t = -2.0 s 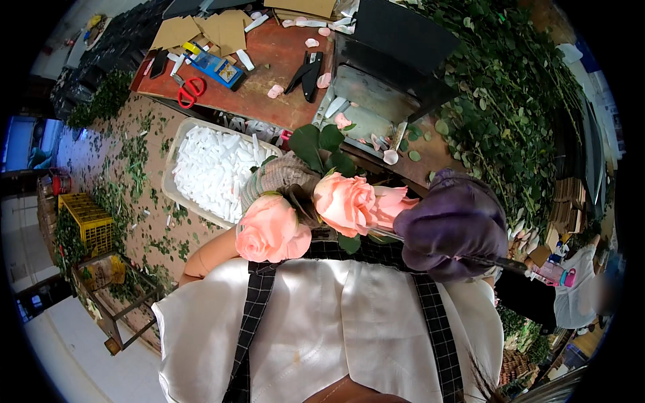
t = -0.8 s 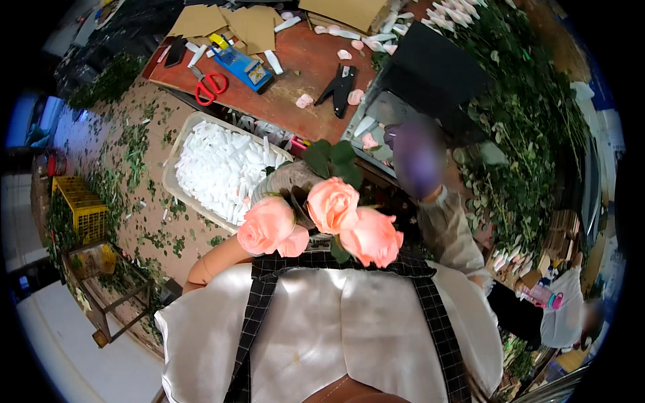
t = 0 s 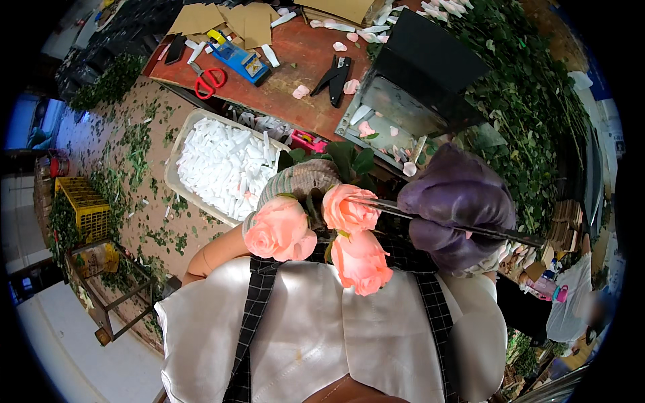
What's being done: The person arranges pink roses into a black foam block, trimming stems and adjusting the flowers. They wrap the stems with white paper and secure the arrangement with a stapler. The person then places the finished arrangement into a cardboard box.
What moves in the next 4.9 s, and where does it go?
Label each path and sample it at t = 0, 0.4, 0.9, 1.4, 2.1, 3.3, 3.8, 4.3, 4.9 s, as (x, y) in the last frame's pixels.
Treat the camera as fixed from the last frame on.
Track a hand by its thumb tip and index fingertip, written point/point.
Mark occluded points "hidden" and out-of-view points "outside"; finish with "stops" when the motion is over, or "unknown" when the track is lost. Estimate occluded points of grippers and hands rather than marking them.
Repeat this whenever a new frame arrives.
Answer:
bunch of pink roses: (328, 230) (330, 231) (325, 222) (326, 168) (603, 241) (400, 91) (382, 113) (391, 94) (391, 89)
pink rose: hidden hidden hidden hidden hidden hidden (487, 121) (530, 100) (530, 100)
long metal tweezers: (443, 221) (439, 218) (452, 183) hidden hidden hidden hidden hidden hidden
left hand: (297, 225)/(317, 211) (294, 227)/(313, 215) (288, 219)/(306, 209) (299, 171)/(309, 154) (413, 26)/(415, 25) (401, 75)/(412, 92) (386, 88)/(394, 116) (390, 62)/(404, 90) (386, 60)/(400, 86)
right hand: (398, 211)/(421, 211) (395, 212)/(402, 201) (448, 189)/(439, 186) (380, 144)/(381, 119) (529, 202)/(544, 174) (449, 118)/(447, 111) (505, 104)/(505, 93) (415, 115)/(413, 105) (425, 104)/(428, 96)

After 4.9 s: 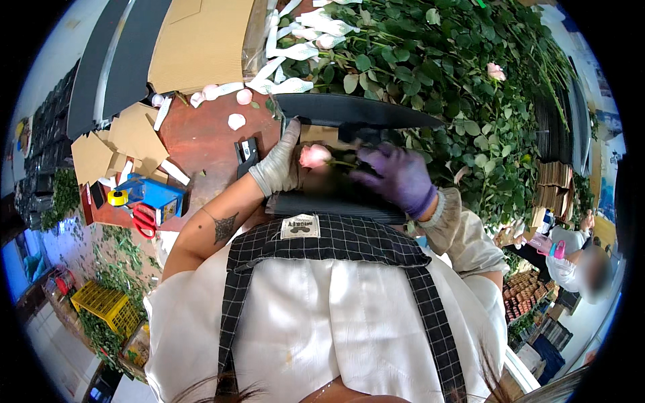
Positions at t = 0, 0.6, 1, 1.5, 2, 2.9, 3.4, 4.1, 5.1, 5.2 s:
bunch of pink roses: (315, 164) (317, 155) (314, 166) (318, 161) (321, 156) (317, 176) (313, 183) (313, 175) (315, 176) (318, 179)
pink rose: (495, 72) (495, 72) (495, 72) (495, 72) (495, 72) (495, 72) (547, 107) (358, 162) (324, 149) (314, 148)
left hand: (297, 116)/(326, 140) (292, 121)/(328, 148) (294, 158)/(294, 154) (312, 196)/(314, 188) (313, 191)/(319, 184) (314, 191)/(315, 167) (301, 184)/(304, 167) (309, 188)/(313, 170) (322, 170)/(323, 153) (320, 176)/(324, 158)
right hand: (361, 173)/(363, 159) (337, 171)/(338, 159) (329, 188)/(333, 186) (336, 182)/(338, 174) (346, 151)/(338, 142) (470, 138)/(473, 126) (536, 130)/(531, 128) (402, 180)/(391, 151) (343, 161)/(331, 149) (343, 160)/(332, 148)

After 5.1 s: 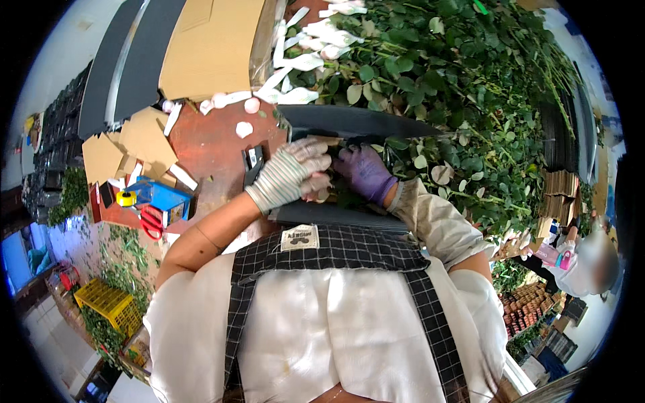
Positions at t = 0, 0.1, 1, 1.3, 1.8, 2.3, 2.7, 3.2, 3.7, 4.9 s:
bunch of pink roses: (317, 185) (320, 188) (312, 191) (311, 188) (317, 189) (312, 188) (315, 203) stops
pink rose: (328, 159) (318, 158) (318, 161) (316, 161) hidden hidden hidden (317, 178) stops
pink rose: hidden hidden hidden hidden hidden (343, 12) (496, 113) (427, 89) (480, 177) (505, 187)
white mesh bud sleeve: hidden hidden hidden hidden hidden (314, 20) (415, 104) (225, 46) (334, 111) (365, 141)
left hand: (325, 179)/(326, 163) (323, 185)/(327, 168) (306, 184)/(308, 177) (300, 168)/(303, 149) (316, 193)/(322, 174) (314, 186)/(319, 169) (353, 178)/(339, 38) (200, 49)/outside (480, 247)/(508, 163) (487, 232)/(529, 186)
right hand: (346, 171)/(334, 159) (347, 170)/(335, 158) (348, 171)/(332, 157) (347, 170)/(331, 156) (393, 157)/(380, 144) (400, 38)/(392, 29) (568, 124)/(564, 87) (458, 121)/(472, 109) (455, 166)/(480, 149) (439, 171)/(451, 150)

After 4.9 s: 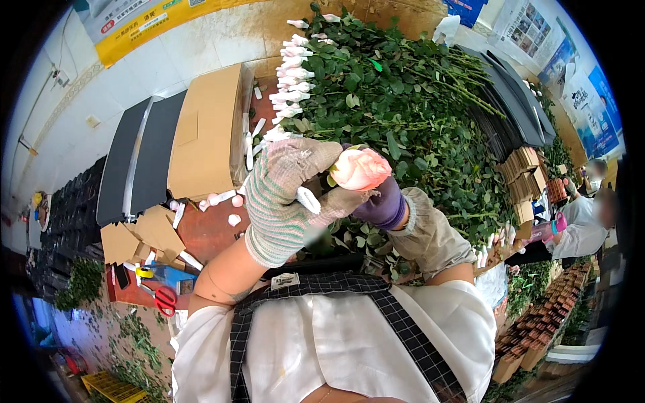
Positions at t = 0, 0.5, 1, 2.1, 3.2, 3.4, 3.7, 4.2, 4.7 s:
pink rose: (280, 229) (280, 229) (280, 229) (280, 229) (280, 229) (281, 231) (288, 228) (292, 235) (290, 234)
pink rose: (360, 169) (296, 194) (281, 214) (258, 215) (412, 51) (315, 179) (286, 218) stops
white mesh bud sleeve: (308, 199) (239, 234) (255, 252) hidden (207, 203) (210, 212) stops
left hand: (354, 196)/(334, 152) (290, 248)/(256, 197) (285, 250)/(268, 229) (270, 243)/(246, 224) (226, 198)/(221, 182) (286, 232)/(285, 215) (301, 245)/(299, 234) (288, 244)/(289, 232) (298, 244)/(302, 231)
right hand: (334, 188)/(322, 168) (312, 189)/(310, 176) (319, 193)/(306, 178) (323, 184)/(293, 171) (410, 114)/(391, 95) (353, 179)/(332, 160) (321, 223)/(305, 214) (319, 227)/(302, 221) (315, 214)/(300, 211)

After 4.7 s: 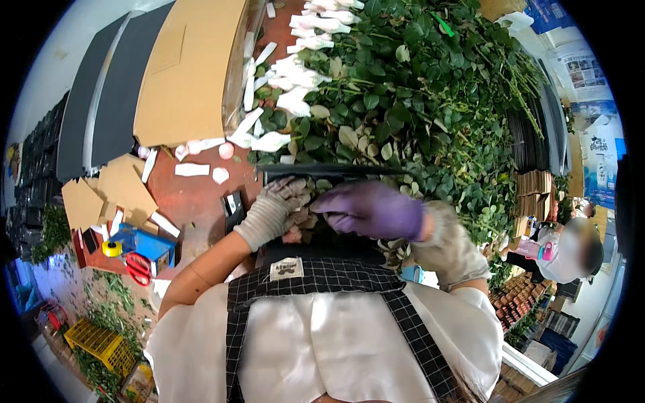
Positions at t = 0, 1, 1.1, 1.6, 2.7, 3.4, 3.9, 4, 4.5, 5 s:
pink rose: hidden (540, 29) (567, 50) hidden (421, 176) (455, 300) (584, 256) (479, 249) (443, 290) (425, 312)
white mesh bud sleeve: hidden (544, 26) hidden hidden (148, 101) (340, 205) (224, 186) hidden hidden hidden
left hand: (301, 214)/(306, 198) (274, 219)/(280, 207) (254, 216)/(260, 206) (283, 130)/(286, 92) (34, 232)/(124, 199) (445, 311)/(478, 261) (276, 239)/(260, 218) (311, 270)/(303, 256) (382, 290)/(406, 268) (375, 313)/(380, 324)
right hand: (345, 204)/(325, 196) (546, 73)/(548, 62) (581, 92)/(584, 85) (561, 81)/(560, 67) (435, 190)/(448, 181) (425, 247)/(465, 247) (522, 224)/(550, 212) (505, 222)/(528, 209) (466, 235)/(480, 219) (448, 240)/(461, 243)

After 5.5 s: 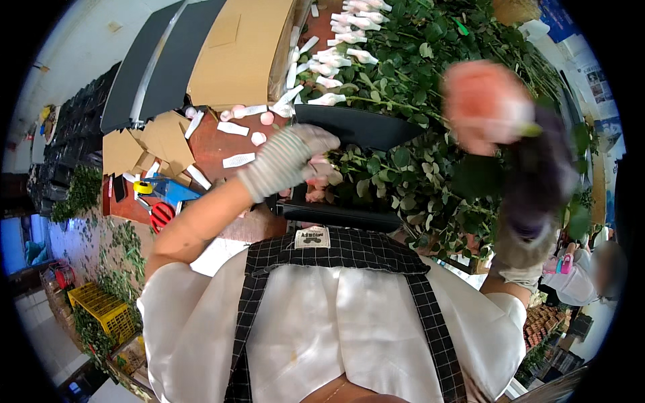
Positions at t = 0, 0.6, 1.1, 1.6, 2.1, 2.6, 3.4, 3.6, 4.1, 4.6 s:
bunch of pink roses: (317, 187) (322, 188) (320, 191) (320, 191) (320, 191) (320, 191) (321, 191) (319, 195) (319, 201) (323, 193)
pink rose: (487, 106) (339, 136) (356, 129) (331, 158) (325, 165) (320, 171) (309, 169) stops
left hand: (326, 165)/(334, 139) (333, 177)/(343, 162) (308, 166)/(309, 130) (330, 187)/(336, 161) (327, 196)/(328, 180) (302, 162)/(305, 151) (324, 222)/(328, 223) (323, 228)/(325, 227) (304, 222)/(305, 220) (313, 208)/(318, 209)
right hand: (488, 137)/(490, 100) (374, 156)/(368, 145) (396, 160)/(384, 141) (353, 169)/(342, 152) (342, 168)/(339, 152) (335, 172)/(329, 168) (346, 183)/(336, 169) (342, 192)/(331, 179) (339, 206)/(336, 197) (346, 203)/(344, 197)

